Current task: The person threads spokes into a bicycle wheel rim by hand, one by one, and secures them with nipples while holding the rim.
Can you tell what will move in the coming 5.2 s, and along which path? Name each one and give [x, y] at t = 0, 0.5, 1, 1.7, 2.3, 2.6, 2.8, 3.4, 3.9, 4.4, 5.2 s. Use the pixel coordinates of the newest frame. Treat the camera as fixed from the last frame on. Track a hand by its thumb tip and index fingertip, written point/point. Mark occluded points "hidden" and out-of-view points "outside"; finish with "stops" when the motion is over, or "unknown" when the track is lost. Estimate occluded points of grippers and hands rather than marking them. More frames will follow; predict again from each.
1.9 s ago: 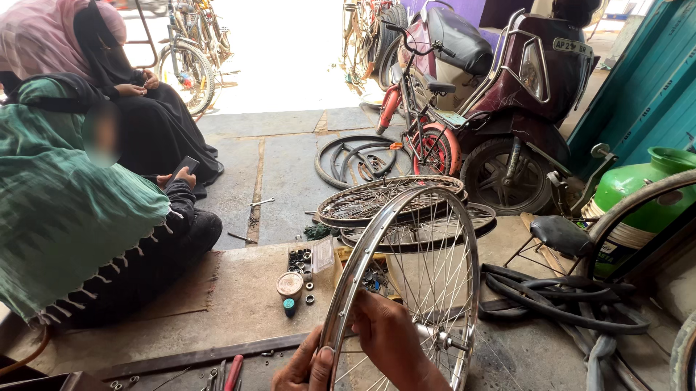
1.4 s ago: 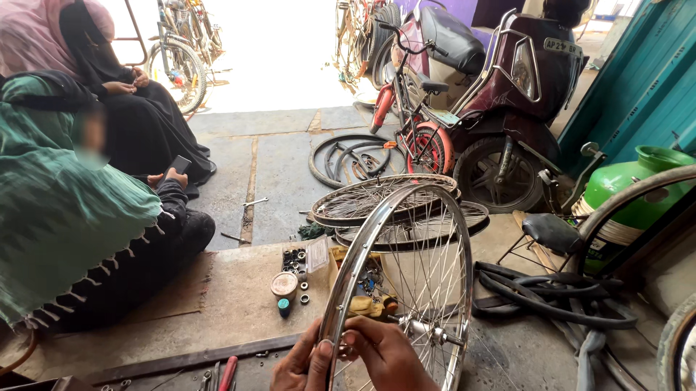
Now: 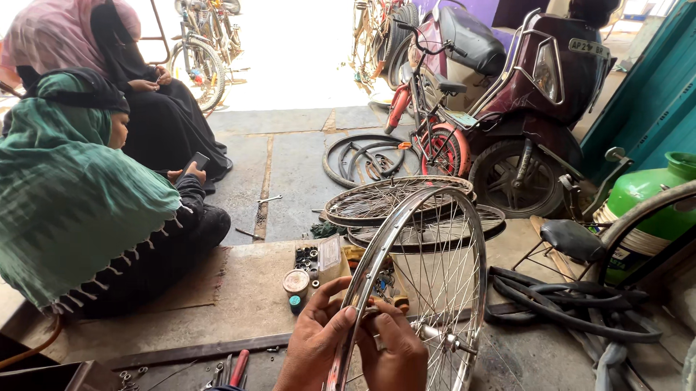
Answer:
small round metal spoke key: [370, 312] [373, 311] [364, 313] [363, 312] [364, 311] [360, 314] [356, 316] [380, 321] [400, 326] hidden hidden
left hand: [350, 311]/[349, 284] [344, 309]/[349, 293] [347, 310]/[354, 293] [346, 310]/[352, 295] [346, 310]/[350, 300] [339, 307]/[344, 299] [342, 309]/[346, 298] [346, 312]/[349, 302] [340, 355]/[336, 328] [361, 313]/[364, 288] [357, 301]/[360, 283]
right hand: [353, 328]/[363, 312] [374, 326]/[377, 311] [371, 308]/[362, 303] [366, 307]/[362, 296] [362, 319]/[362, 293] [369, 314]/[362, 302] [361, 310]/[357, 296] [354, 315]/[370, 303] [391, 328]/[395, 321] [378, 318]/[374, 300] [365, 314]/[368, 300]

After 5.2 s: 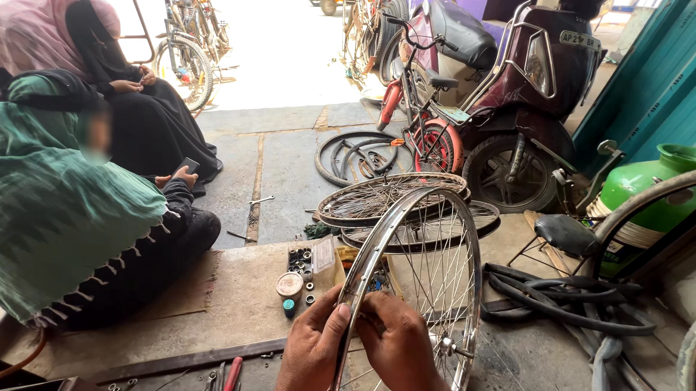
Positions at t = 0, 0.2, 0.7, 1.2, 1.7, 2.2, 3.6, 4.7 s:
left hand: [346, 307]/[349, 287] [345, 309]/[350, 291] [344, 310]/[341, 292] [344, 308]/[343, 290] [339, 307]/[339, 295] [338, 309]/[338, 296] [344, 304]/[349, 280] [334, 304]/[339, 281]
right hand: [355, 319]/[358, 304] [349, 319]/[362, 304] [355, 324]/[362, 307] [363, 306]/[357, 296] [346, 323]/[351, 298] [344, 311]/[360, 304] [367, 309]/[358, 298] [348, 327]/[352, 314]

